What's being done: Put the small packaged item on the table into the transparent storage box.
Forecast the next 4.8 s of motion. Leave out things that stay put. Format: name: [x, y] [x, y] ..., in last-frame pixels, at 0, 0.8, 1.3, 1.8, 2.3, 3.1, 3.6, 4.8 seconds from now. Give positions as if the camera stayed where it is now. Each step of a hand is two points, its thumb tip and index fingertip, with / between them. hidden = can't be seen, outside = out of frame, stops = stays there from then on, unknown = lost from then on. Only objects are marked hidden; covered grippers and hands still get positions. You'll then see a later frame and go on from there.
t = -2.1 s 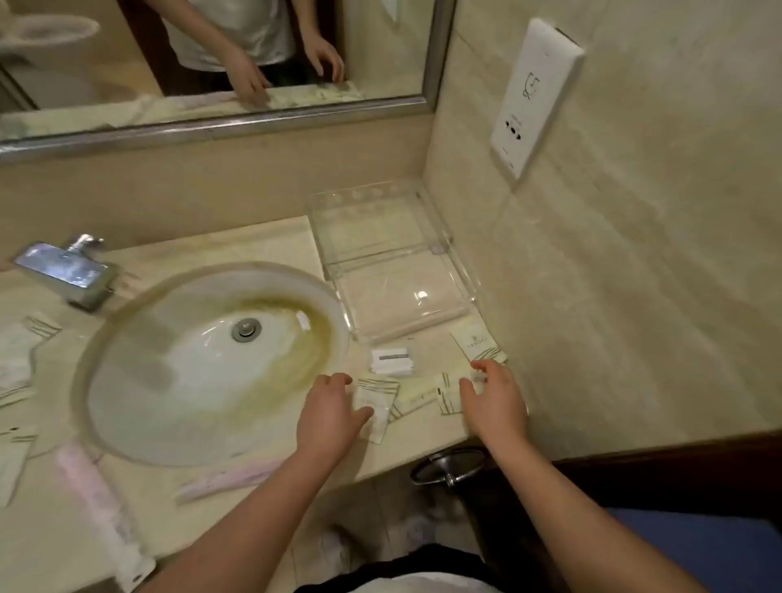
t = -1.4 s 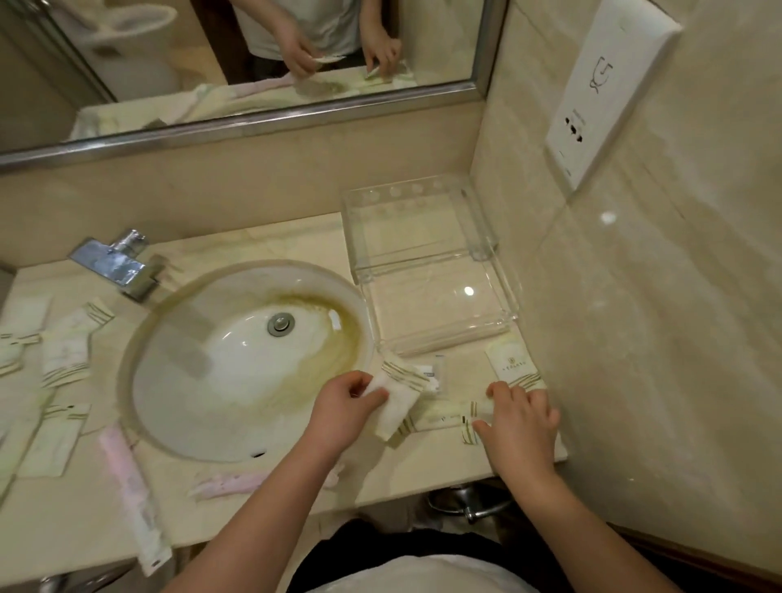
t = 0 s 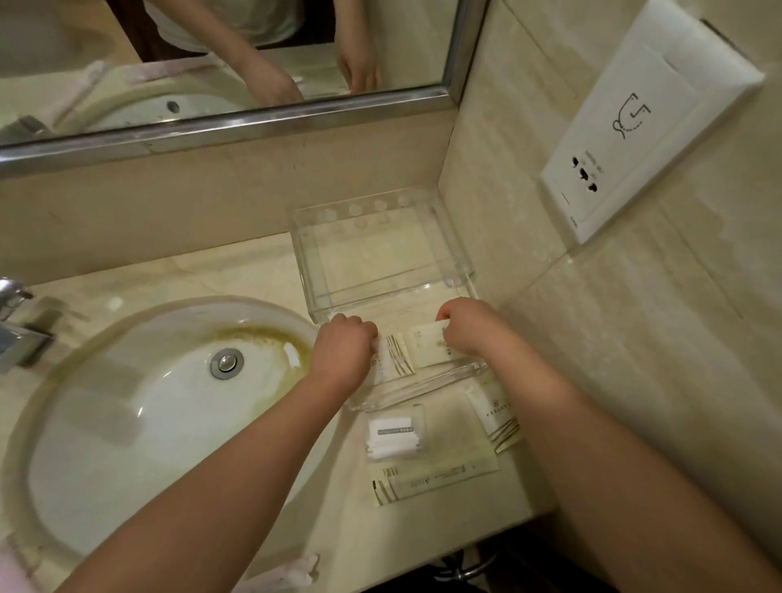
small white striped sachet: [389, 358] [369, 356] stops
small cream striped sachet: [496, 412] [492, 409] [489, 408] [487, 416] [483, 355] [440, 325] [417, 303] [417, 307]
long cream striped packet: [435, 474] [435, 474] [442, 469] [432, 480] [364, 425] [347, 377] [379, 368] [415, 324]
left hand: [363, 341]/[369, 339] [374, 401]/[389, 394] [402, 519]/[402, 499] [391, 507]/[392, 495] [318, 463]/[320, 472] [304, 397]/[311, 390] [321, 382]/[329, 372] [419, 365]/[416, 365]
right hand: [459, 328]/[437, 324] [467, 357]/[467, 336] [491, 434]/[495, 403] [504, 418]/[497, 396] [483, 376]/[483, 353] [462, 334]/[449, 317] [424, 311]/[421, 306] [419, 329]/[415, 330]

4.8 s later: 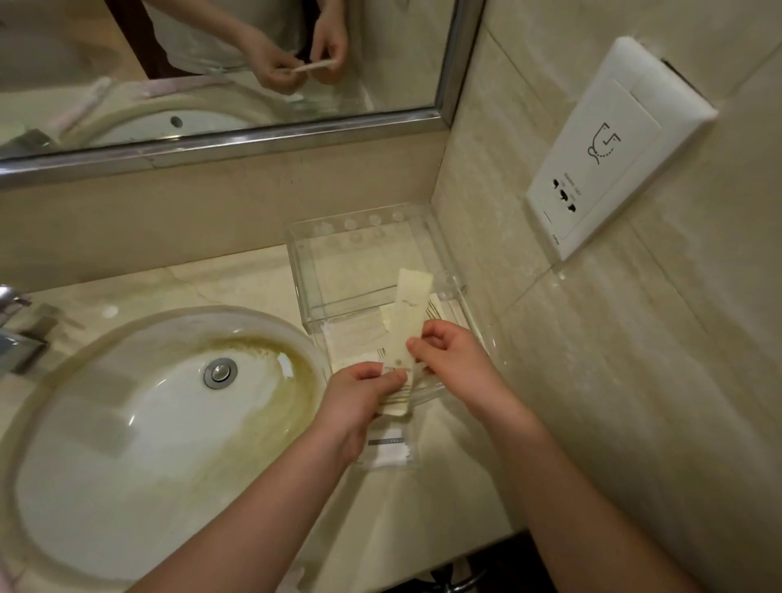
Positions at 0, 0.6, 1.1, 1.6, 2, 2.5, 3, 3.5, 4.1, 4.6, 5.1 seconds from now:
long cream striped packet: [406, 336] [386, 379] [373, 380] [396, 375] stops
clear packet of cotton swabs: [389, 449] [389, 449] [389, 449] [374, 450] [375, 456] [425, 419] [422, 310] stops
long pink packet: outside outside outside outside outside [330, 518] [358, 378] [367, 357] [384, 361] [394, 370] [391, 366]
left hand: [409, 376]/[406, 376] [346, 413]/[363, 391] [328, 430]/[355, 404] outside/[284, 549] [288, 554]/[281, 561] [303, 423]/[294, 440] [309, 361]/[310, 358] [317, 357]/[317, 348] [328, 372]/[327, 361] [333, 393]/[331, 382] [333, 396]/[331, 381]
right hand: [409, 341]/[405, 341] [405, 365]/[396, 367] [399, 368]/[396, 354] [380, 470]/[380, 438] [395, 472]/[393, 457] [432, 427]/[431, 424] [434, 319]/[433, 318] [443, 319]/[445, 334] [446, 358]/[446, 333] [452, 368]/[462, 353] [414, 358]/[411, 348]

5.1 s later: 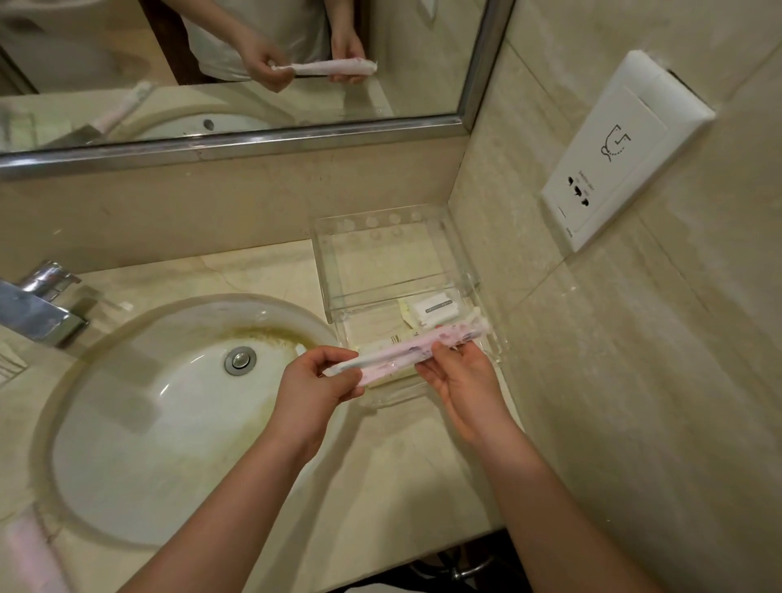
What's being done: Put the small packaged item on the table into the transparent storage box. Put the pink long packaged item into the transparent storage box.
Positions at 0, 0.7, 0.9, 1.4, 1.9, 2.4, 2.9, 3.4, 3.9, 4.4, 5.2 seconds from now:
long pink packet: [409, 351] [394, 342] [402, 343] [416, 339] [421, 344] [415, 342] [419, 334] stops
long pink packet: [34, 555] [34, 555] [34, 555] [34, 555] [34, 555] [34, 555] [78, 573] outside outside [164, 471] [331, 396]
small cream striped sachet: outside outside outside outside outside outside outside outside outside [201, 476] [405, 380]
left hand: [356, 375]/[354, 361] [370, 308]/[370, 306] [352, 325]/[353, 328] [372, 332]/[371, 328] [380, 348]/[380, 341] [368, 392]/[363, 357] [46, 586]/outside outside outside [124, 476]/[142, 500] [358, 389]/[355, 405]
right hand: [432, 343]/[430, 333] [419, 390]/[411, 384] [458, 350]/[452, 350] [465, 316]/[479, 312] [455, 337]/[466, 318] [409, 362]/[403, 340] [124, 522]/[123, 500] outside outside [233, 483]/[187, 490] [431, 394]/[423, 392]

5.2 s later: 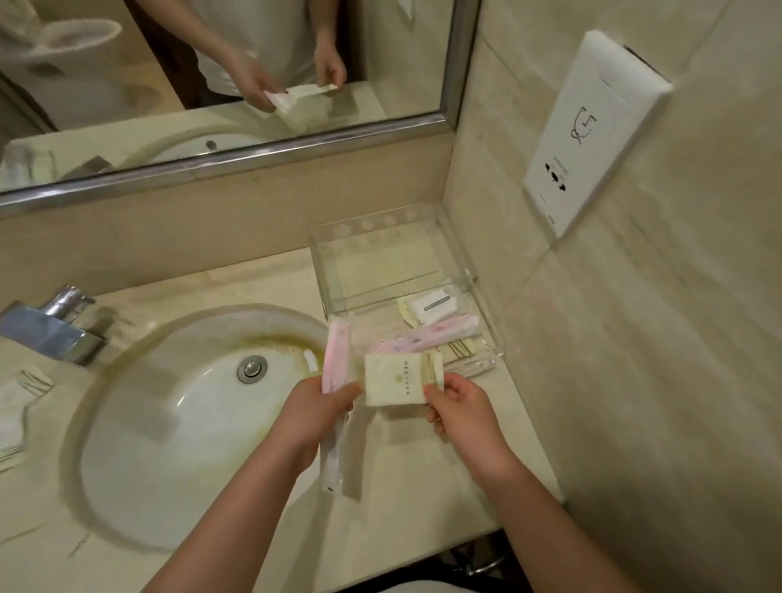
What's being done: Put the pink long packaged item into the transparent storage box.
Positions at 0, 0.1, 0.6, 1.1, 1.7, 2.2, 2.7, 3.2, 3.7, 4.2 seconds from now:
long pink packet: [335, 397] [331, 388] [312, 377] [336, 364] [433, 362] [423, 355] [421, 353] [404, 339] [414, 353] [417, 370]
small cream striped sachet: [403, 378] [428, 346] [380, 323] stops
left hand: [356, 389]/[355, 404] [348, 374]/[350, 387] [326, 362]/[334, 369] [338, 345]/[352, 351] [381, 379]/[379, 388] [368, 361]/[368, 361] [365, 357]/[364, 354] [345, 363]/[356, 347] [354, 360]/[355, 384] [358, 380]/[345, 406]
right hand: [430, 390]/[422, 389] [449, 363]/[441, 365] [401, 327]/[407, 330] [396, 307]/[413, 312] [483, 340]/[478, 340] [473, 337]/[474, 338] [477, 336]/[484, 324] [468, 332]/[467, 343] [482, 335]/[488, 360] [486, 347]/[490, 364]

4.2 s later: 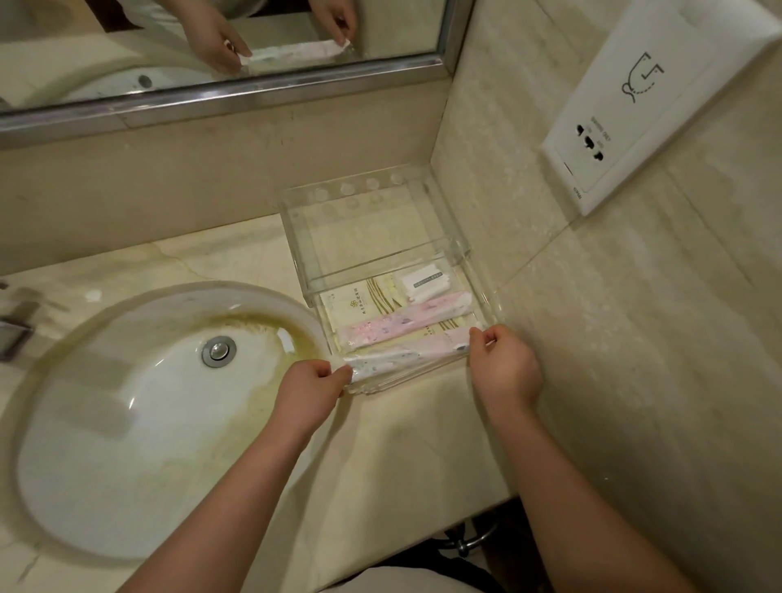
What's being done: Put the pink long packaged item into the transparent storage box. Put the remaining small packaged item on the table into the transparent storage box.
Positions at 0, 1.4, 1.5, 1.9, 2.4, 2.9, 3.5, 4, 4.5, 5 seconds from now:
long pink packet: [409, 355] [421, 340] stops
long cream striped packet: hidden outside outside outside outside outside outside [239, 429] [336, 383] [369, 361]
long cream striped packet: hidden outside outside outside outside outside outside [299, 439] [366, 377] [371, 355]
left hand: [345, 368]/[331, 396] [193, 464]/[160, 424] [97, 524]/[62, 487] outside outside outside outside [193, 429]/[208, 427] [294, 367]/[321, 378] [328, 362]/[348, 355]
right hand: [481, 328]/[485, 344] [239, 401]/[244, 367] [165, 443]/[164, 402] outside outside outside outside [288, 484]/[299, 470] [381, 392]/[372, 384] [387, 361]/[379, 354]

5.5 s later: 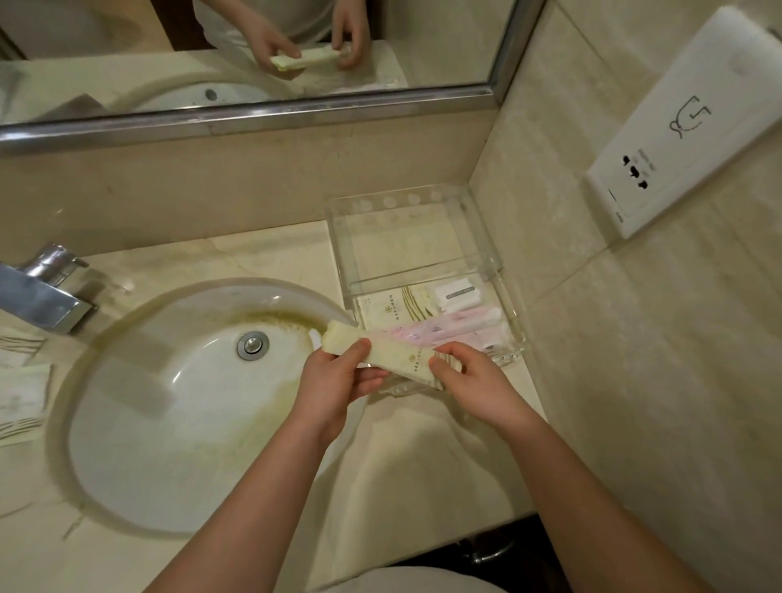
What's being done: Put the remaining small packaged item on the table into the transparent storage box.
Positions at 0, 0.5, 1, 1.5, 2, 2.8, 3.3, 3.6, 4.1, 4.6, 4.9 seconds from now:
long cream striped packet: [391, 358] [400, 347] [415, 314] [425, 300] [411, 296] stops
long cream striped packet: [391, 353] [400, 344] [415, 312] [425, 299] [411, 295] [409, 288] stops
translucent packet with dark razor: outside outside outside outside outside outside outside outside outside [72, 436] [387, 343]
small white striped sachet: [20, 403] [20, 403] [20, 403] [20, 403] [20, 403] [20, 403] [20, 403] [20, 403] [26, 396] [242, 382] [462, 360]
left hand: [367, 343]/[376, 343] [343, 332]/[362, 330] [372, 314]/[368, 318] [372, 314]/[369, 309] [389, 329]/[373, 300] [296, 383]/[283, 341] outside outside outside [90, 455]/[57, 452] [368, 361]/[360, 349]
right hand: [433, 356]/[427, 359] [459, 341]/[453, 352] [463, 298]/[467, 290] [463, 301]/[471, 280] [448, 290]/[467, 281] [351, 338]/[343, 315] [59, 477]/[51, 437] outside/[8, 419] [8, 420]/[34, 368] [221, 390]/[239, 381] [463, 363]/[465, 367]

